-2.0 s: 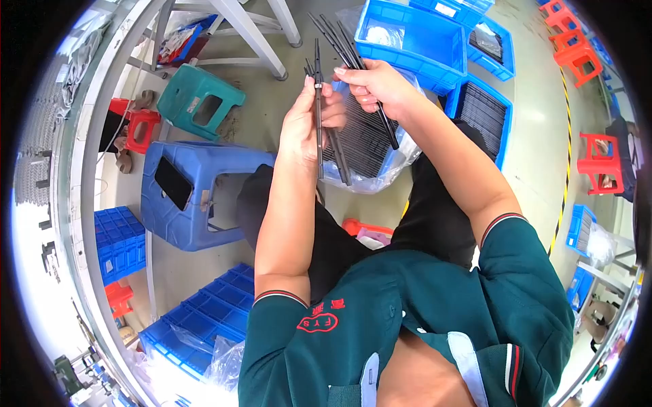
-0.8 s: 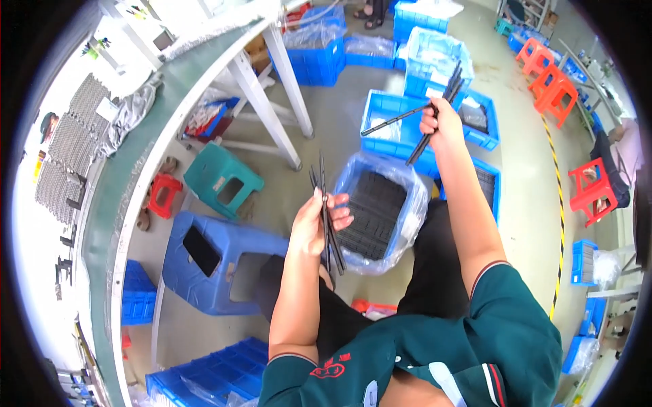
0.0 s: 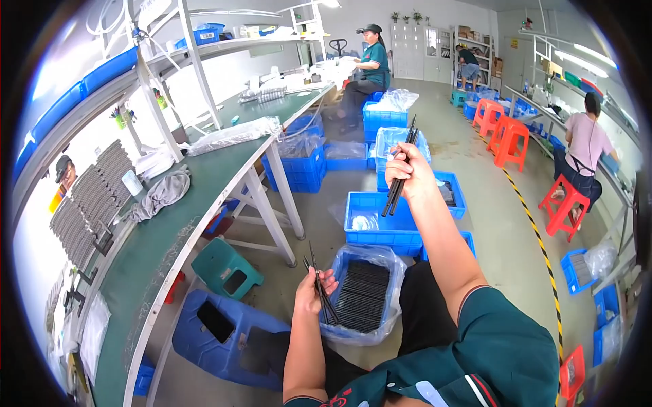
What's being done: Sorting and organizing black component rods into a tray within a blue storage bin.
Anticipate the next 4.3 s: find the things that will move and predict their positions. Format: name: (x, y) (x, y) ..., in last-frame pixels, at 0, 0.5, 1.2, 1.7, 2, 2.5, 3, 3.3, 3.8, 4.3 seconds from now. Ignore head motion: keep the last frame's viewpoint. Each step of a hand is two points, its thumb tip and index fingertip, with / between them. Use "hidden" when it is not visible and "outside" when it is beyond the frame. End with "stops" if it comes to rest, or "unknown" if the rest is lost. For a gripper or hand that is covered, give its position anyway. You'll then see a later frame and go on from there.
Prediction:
bunch of black rods: (401, 168) (388, 165) (382, 158) (377, 159) (374, 160) (382, 153) (453, 147) (477, 150) (443, 151) (279, 171)
single black rod: (378, 167) (367, 151) (356, 137) (351, 140) (344, 146) (323, 157) (373, 125) (404, 116) (358, 127) (229, 175)
right hand: (401, 141)/(401, 151) (384, 140)/(385, 150) (379, 132)/(379, 141) (374, 133)/(372, 140) (371, 135)/(368, 141) (379, 129)/(372, 133) (459, 126)/(447, 117) (483, 127)/(474, 122) (440, 127)/(426, 119) (258, 151)/(256, 152)

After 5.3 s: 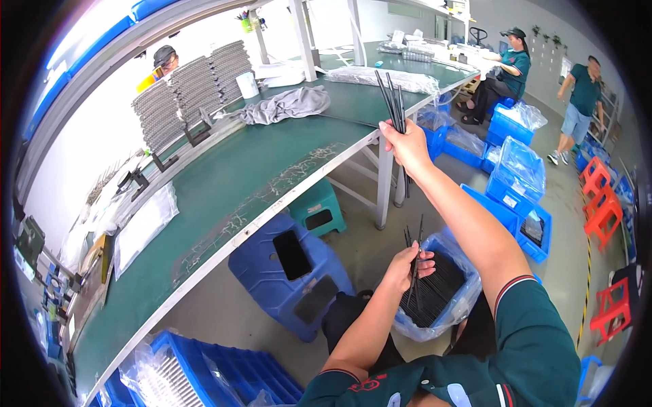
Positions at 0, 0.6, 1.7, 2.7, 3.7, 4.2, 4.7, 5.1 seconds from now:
bunch of black rods: (415, 267) (405, 263) (429, 277) (428, 265) (420, 264) (423, 257) (420, 255) (434, 260)
bunch of black rods: (398, 127) (443, 183) (444, 234) (466, 140) (449, 151) (461, 261) (457, 268) (455, 267)
single black rod: (348, 121) (349, 124) (349, 124) (407, 123) (359, 123) stops
small metal ring gauge: hidden hidden (436, 258) hidden hidden (427, 238) (418, 234) hidden
left hand: (414, 242)/(422, 256) (401, 237)/(409, 249) (431, 249)/(437, 264) (428, 237)/(434, 251) (417, 234)/(424, 247) (420, 233)/(428, 242) (411, 228)/(421, 236) (436, 237)/(440, 250)
right hand: (381, 126)/(387, 131) (430, 183)/(432, 192) (434, 234)/(439, 238) (450, 130)/(451, 143) (435, 154)/(440, 165) (453, 244)/(452, 251) (447, 267)/(449, 269) (446, 250)/(446, 261)

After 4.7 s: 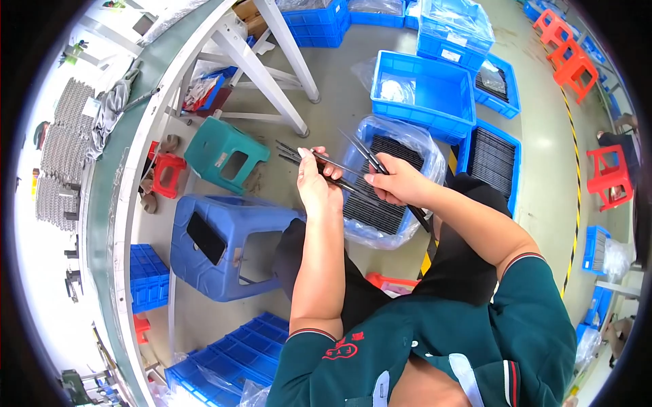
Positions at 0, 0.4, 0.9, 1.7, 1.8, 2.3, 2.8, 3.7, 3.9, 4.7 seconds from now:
bunch of black rods: (326, 176) (348, 175) (376, 206) (333, 182) (324, 181) (346, 180) (366, 198) (369, 208) (336, 186) (331, 174)
bunch of black rods: (385, 175) (382, 174) (400, 116) (385, 167) (385, 176) (388, 184) (381, 154) (367, 146) (383, 172) (390, 194)
small metal ring gauge: (312, 152) hidden hidden (330, 158) (312, 153) hidden hidden (367, 170) (326, 157) (321, 150)
left hand: (299, 149)/(319, 151) (339, 145)/(352, 158) (381, 165)/(384, 182) (318, 152)/(335, 162) (302, 150)/(319, 154) (335, 148)/(350, 156) (353, 151)/(364, 167) (357, 160)/(370, 175) (316, 153)/(331, 160) (310, 147)/(327, 151)
right hand: (369, 178)/(375, 178) (359, 156)/(368, 169) (381, 102)/(387, 111) (364, 156)/(370, 159) (366, 169)/(370, 169) (361, 168)/(367, 172) (361, 147)/(361, 154) (351, 145)/(365, 146) (365, 153)/(362, 162) (360, 175)/(349, 168)

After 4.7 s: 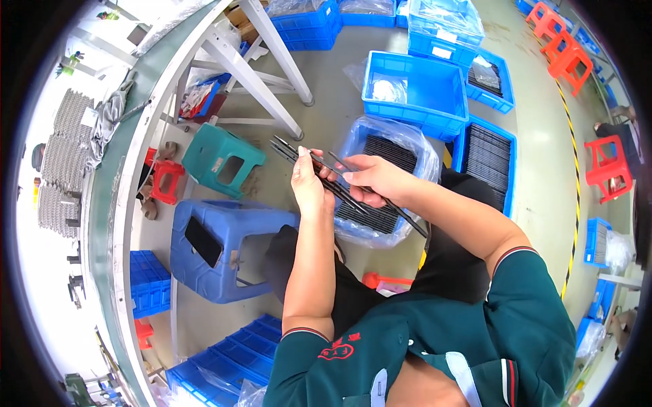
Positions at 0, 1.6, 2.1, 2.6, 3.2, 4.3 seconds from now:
bunch of black rods: (320, 176) (346, 199) (325, 184) (344, 187) (353, 195) (370, 129)
bunch of black rods: (379, 193) (363, 150) (374, 191) hidden hidden hidden
small metal ring gauge: (310, 153) (341, 167) (315, 157) (334, 165) (358, 175) (303, 185)
left hand: (299, 150)/(316, 154) (327, 163)/(344, 173) (305, 154)/(321, 158) (332, 152)/(343, 163) (353, 164)/(361, 180) (292, 177)/(311, 186)
right hand: (348, 176)/(338, 169) (341, 147)/(355, 152) (352, 178)/(338, 157) (340, 153)/(339, 156) (389, 83)/(390, 97) (359, 135)/(369, 133)

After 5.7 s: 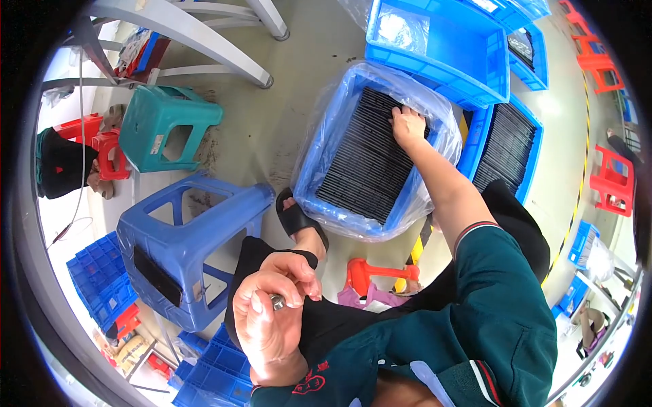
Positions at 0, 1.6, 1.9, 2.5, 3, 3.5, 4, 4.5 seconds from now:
small metal ring gauge: (277, 302) (279, 315) (303, 299) (361, 237) (369, 203) (374, 202) (365, 212) (350, 224)
left hand: (246, 303)/(298, 301) (251, 316)/(302, 315) (277, 295)/(319, 302) (350, 219)/(366, 241) (362, 186)/(371, 208) (368, 185)/(375, 208) (355, 194)/(369, 219) (338, 212)/(354, 226)
right hand: (389, 121)/(396, 114) (405, 130)/(405, 128) (409, 130)/(405, 127) (519, 173)/(521, 166) (498, 172)/(502, 161) (497, 165)/(500, 163) (499, 176)/(498, 171) (494, 168)/(498, 172)

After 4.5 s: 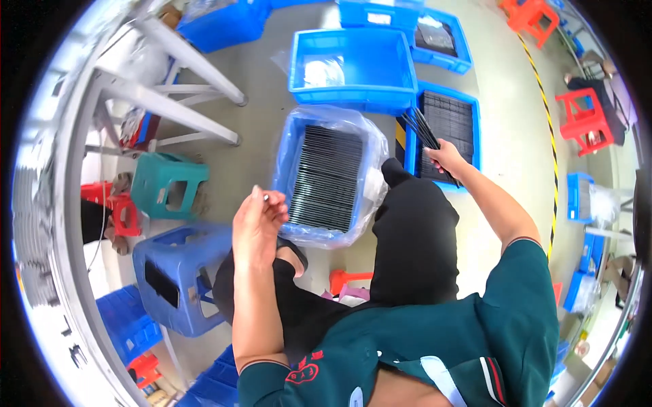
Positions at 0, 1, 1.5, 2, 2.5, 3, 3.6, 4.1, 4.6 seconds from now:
bunch of black rods: (432, 146) (282, 200) (280, 179) (291, 128) (283, 153) (289, 192) (287, 185) (287, 158) (299, 144)
single black rod: hidden (251, 218) (261, 201) (296, 220) (301, 251) (236, 222) (252, 212) (302, 251) (283, 247)
small metal ring gauge: (266, 197) (211, 198) (248, 202) (293, 207) (290, 218) (218, 203) hidden hidden (276, 220)
left hand: (254, 189)/(271, 200) (199, 198)/(218, 194) (241, 190)/(260, 192) (286, 200)/(300, 213) (280, 216)/(297, 219) (207, 200)/(225, 199) (252, 191)/(270, 191) (286, 198)/(298, 210) (265, 216)/(287, 224)
right hand: (425, 150)/(432, 153) (276, 230)/(276, 217) (264, 198)/(271, 197) (268, 143)/(286, 152) (266, 173)/(284, 179) (279, 211)/(282, 204) (271, 205)/(276, 200) (268, 172)/(279, 180) (276, 155)/(293, 165)

